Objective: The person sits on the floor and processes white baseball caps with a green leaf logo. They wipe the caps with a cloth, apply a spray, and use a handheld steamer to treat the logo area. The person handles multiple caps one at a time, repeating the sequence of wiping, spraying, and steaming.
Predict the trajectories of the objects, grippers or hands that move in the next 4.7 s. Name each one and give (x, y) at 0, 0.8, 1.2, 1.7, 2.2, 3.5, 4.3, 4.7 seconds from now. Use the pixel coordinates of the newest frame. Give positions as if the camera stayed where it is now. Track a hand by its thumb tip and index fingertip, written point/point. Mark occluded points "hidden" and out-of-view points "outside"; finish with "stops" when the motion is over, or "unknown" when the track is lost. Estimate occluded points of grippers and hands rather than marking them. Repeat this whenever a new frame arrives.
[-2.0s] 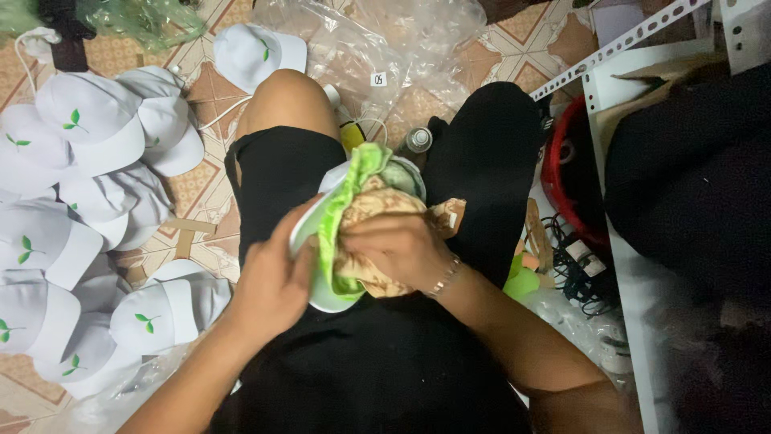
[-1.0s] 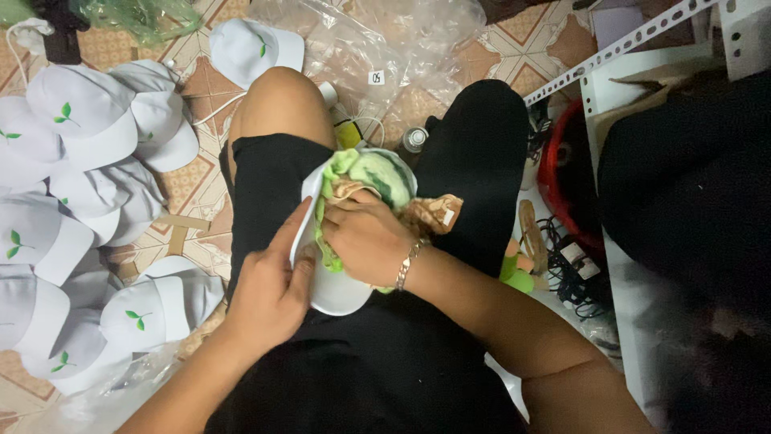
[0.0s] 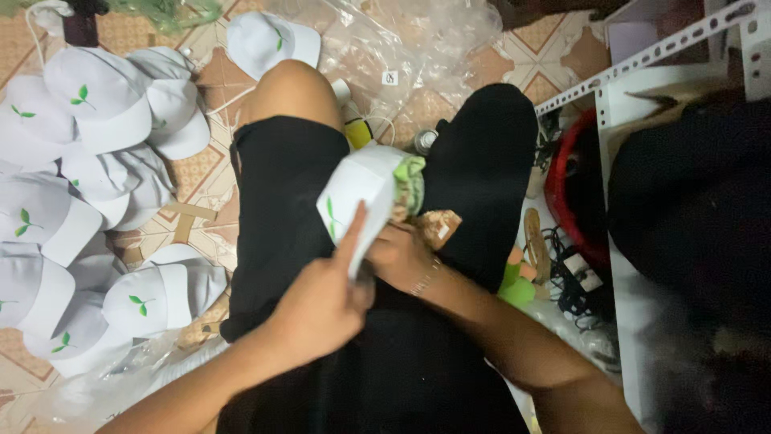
white baseball cap with green leaf logo: (359, 203) (399, 226) (384, 215) (359, 207) (327, 205) (349, 35) outside outside
bundle of green and tan cloths: (412, 199) (440, 167) (426, 170) (405, 174) (382, 179) (428, 82) outside outside
left hand: (361, 288)/(356, 197) (415, 338)/(413, 239) (365, 292)/(359, 206) (353, 295)/(339, 207) (345, 284)/(312, 195) (311, 101)/(324, 55) (210, 4)/outside outside
right hand: (358, 249)/(360, 247) (396, 276)/(397, 260) (372, 247)/(374, 234) (352, 260)/(355, 246) (333, 239)/(335, 229) (377, 79)/outside (317, 137)/(324, 126) (334, 54)/(339, 55)

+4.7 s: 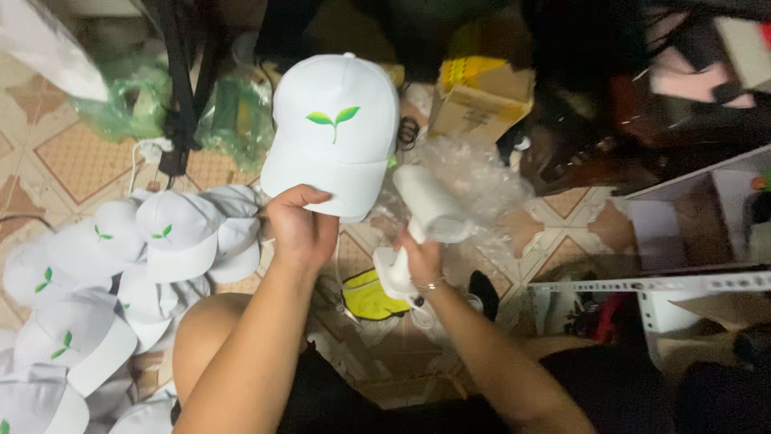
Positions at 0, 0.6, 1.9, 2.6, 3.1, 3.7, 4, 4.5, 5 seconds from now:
white baseball cap with green leaf logo: (333, 133) (439, 122) (450, 129) (442, 126) (439, 131) (440, 141) (434, 144) (432, 145) (425, 146)
bundle of green and tan cloths: (393, 160) hidden hidden hidden (481, 180) (481, 195) (473, 199) (475, 199) (403, 90)
white handheld steamer: (422, 227) (559, 218) (525, 213) (521, 216) (532, 215) (575, 203) (573, 204) (558, 209) (535, 227)
left hand: (320, 195)/(324, 148) (406, 177)/(418, 133) (419, 184)/(435, 140) (405, 176)/(422, 132) (383, 160)/(410, 129) (364, 168)/(401, 136) (360, 172)/(397, 143) (376, 184)/(401, 150) (391, 211)/(404, 184)
right hand: (397, 226)/(400, 226) (525, 222)/(533, 214) (500, 211)/(503, 210) (500, 217)/(507, 196) (508, 221)/(512, 208) (536, 227)/(535, 201) (533, 226)/(531, 207) (520, 227)/(519, 224) (519, 232)/(521, 219)

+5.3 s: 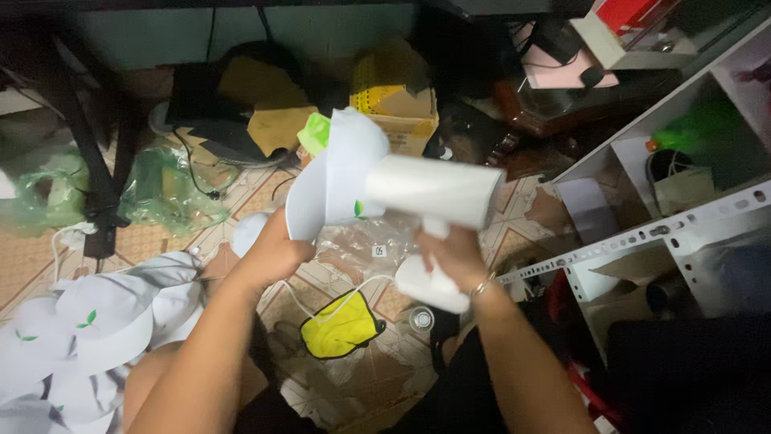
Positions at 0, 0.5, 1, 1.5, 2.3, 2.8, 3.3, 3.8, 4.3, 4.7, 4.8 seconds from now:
white baseball cap with green leaf logo: (337, 175) (332, 221) (313, 225) (301, 219) (308, 255) (326, 300) (322, 293) (314, 295) (300, 283) (279, 208) (274, 200)
bundle of green and tan cloths: (314, 134) (337, 170) (317, 169) (310, 157) (327, 199) (340, 221) (354, 244) (346, 240) (329, 226) (375, 156) (372, 142)
white handheld steamer: (434, 217) (447, 217) (458, 211) (452, 224) (448, 216) (413, 248) (431, 240) (442, 235) (439, 236) (467, 207) (457, 208)
left hand: (311, 249)/(327, 206) (261, 274)/(302, 242) (230, 281)/(264, 233) (216, 275)/(249, 233) (210, 286)/(250, 247) (265, 302)/(287, 285) (256, 297)/(283, 279) (236, 297)/(267, 265) (215, 293)/(246, 253) (190, 243)/(212, 210) (183, 237)/(211, 191)
right hand: (413, 235)/(414, 222) (434, 239)/(437, 235) (444, 245)/(450, 245) (443, 245)/(447, 243) (444, 253)/(444, 247) (437, 271)/(433, 256) (447, 266)/(442, 258) (454, 267)/(454, 264) (450, 265)/(446, 254) (448, 244)/(449, 233) (440, 245)/(443, 239)

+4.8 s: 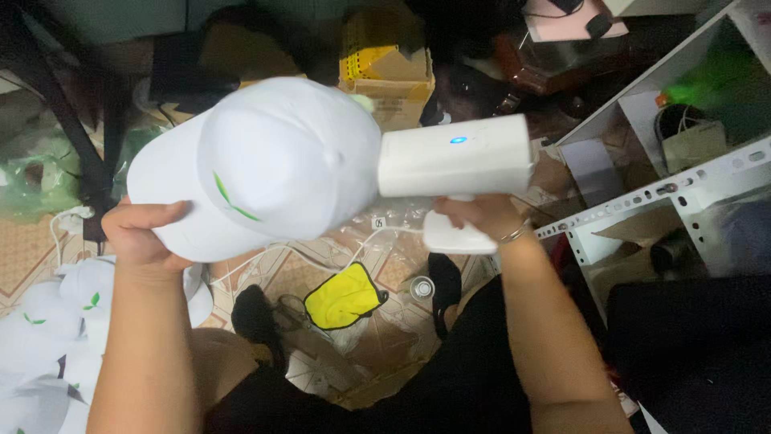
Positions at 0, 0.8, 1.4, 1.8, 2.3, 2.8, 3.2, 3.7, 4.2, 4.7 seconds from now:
white baseball cap with green leaf logo: (263, 169) (295, 152) (296, 147) (299, 142) (301, 153) (306, 159) (293, 161) (300, 160) (298, 173) (286, 171)
bundle of green and tan cloths: (363, 104) (349, 212) (357, 194) (360, 191) hidden hidden hidden hidden hidden hidden
white handheld steamer: (455, 174) (463, 173) (450, 176) (455, 176) (418, 210) (409, 207) (406, 194) (424, 185) (416, 193) (455, 176)
left hand: (169, 209)/(195, 161) (207, 190)/(246, 149) (221, 194)/(255, 156) (224, 192)/(261, 156) (233, 196)/(268, 163) (246, 200)/(275, 171) (278, 210)/(283, 172) (291, 215)/(292, 179) (282, 218)/(286, 192) (207, 225)/(232, 187)
right hand: (438, 212)/(440, 206) (439, 207)/(437, 205) (423, 204)/(419, 203) (423, 207)/(424, 210) (404, 214)/(405, 207) (398, 218)/(400, 204) (390, 211)/(393, 209) (400, 209)/(399, 215) (404, 207)/(410, 213) (428, 207)/(427, 207)

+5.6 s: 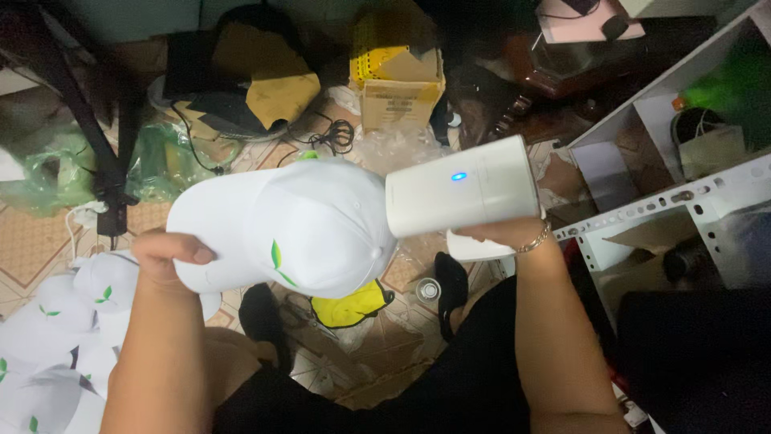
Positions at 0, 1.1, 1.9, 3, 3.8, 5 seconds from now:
white baseball cap with green leaf logo: (294, 229) (283, 197) (292, 163) (172, 165) (195, 146) (304, 124)
bundle of green and tan cloths: (310, 156) (384, 136) (349, 215) (247, 184) hidden hidden
white handheld steamer: (464, 198) (478, 172) (449, 197) (342, 208) (313, 258) (341, 285)
silver spray can: (428, 291) (428, 291) (428, 291) (428, 291) (428, 291) (458, 236)
left hand: (190, 254)/(220, 228) (174, 236)/(206, 198) (213, 209)/(256, 163) (126, 201)/(139, 172) (166, 168)/(177, 149) (299, 158)/(295, 123)
right hand: (450, 219)/(455, 204) (447, 214)/(450, 213) (424, 209)/(430, 214) (343, 226)/(355, 222) (335, 259)/(346, 259) (518, 216)/(480, 195)

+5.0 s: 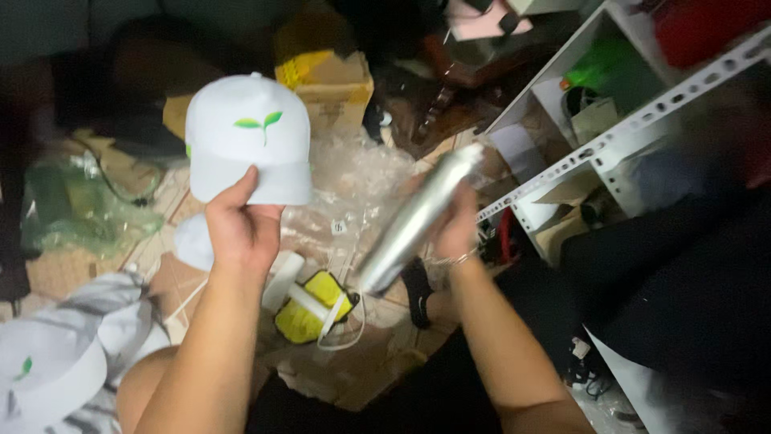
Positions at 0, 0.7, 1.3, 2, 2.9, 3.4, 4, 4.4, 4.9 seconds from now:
white baseball cap with green leaf logo: (249, 139) (295, 135) (313, 146) (310, 136) (323, 134) (326, 134) (307, 132) (192, 195) (165, 205)
bundle of green and tan cloths: hidden hidden hidden hidden (272, 128) (275, 127) (253, 128) (247, 165) (239, 210)
silver spray can: (417, 221) (424, 186) (384, 158) (375, 182) (405, 162) (409, 178) (415, 177) (391, 271) (392, 292)
left hand: (252, 172)/(239, 139) (295, 172)/(289, 142) (306, 183)/(308, 155) (298, 175)/(299, 141) (347, 197)/(342, 169) (345, 198)/(340, 170) (314, 185)/(298, 148) (167, 196)/(179, 185) (137, 243)/(142, 216)
right hand: (466, 191)/(429, 179) (400, 151)/(423, 94) (369, 160)/(373, 115) (368, 174)/(366, 130) (367, 149)/(378, 109) (377, 146)/(388, 105) (386, 137)/(414, 103) (379, 265)/(385, 246) (390, 307)/(399, 268)

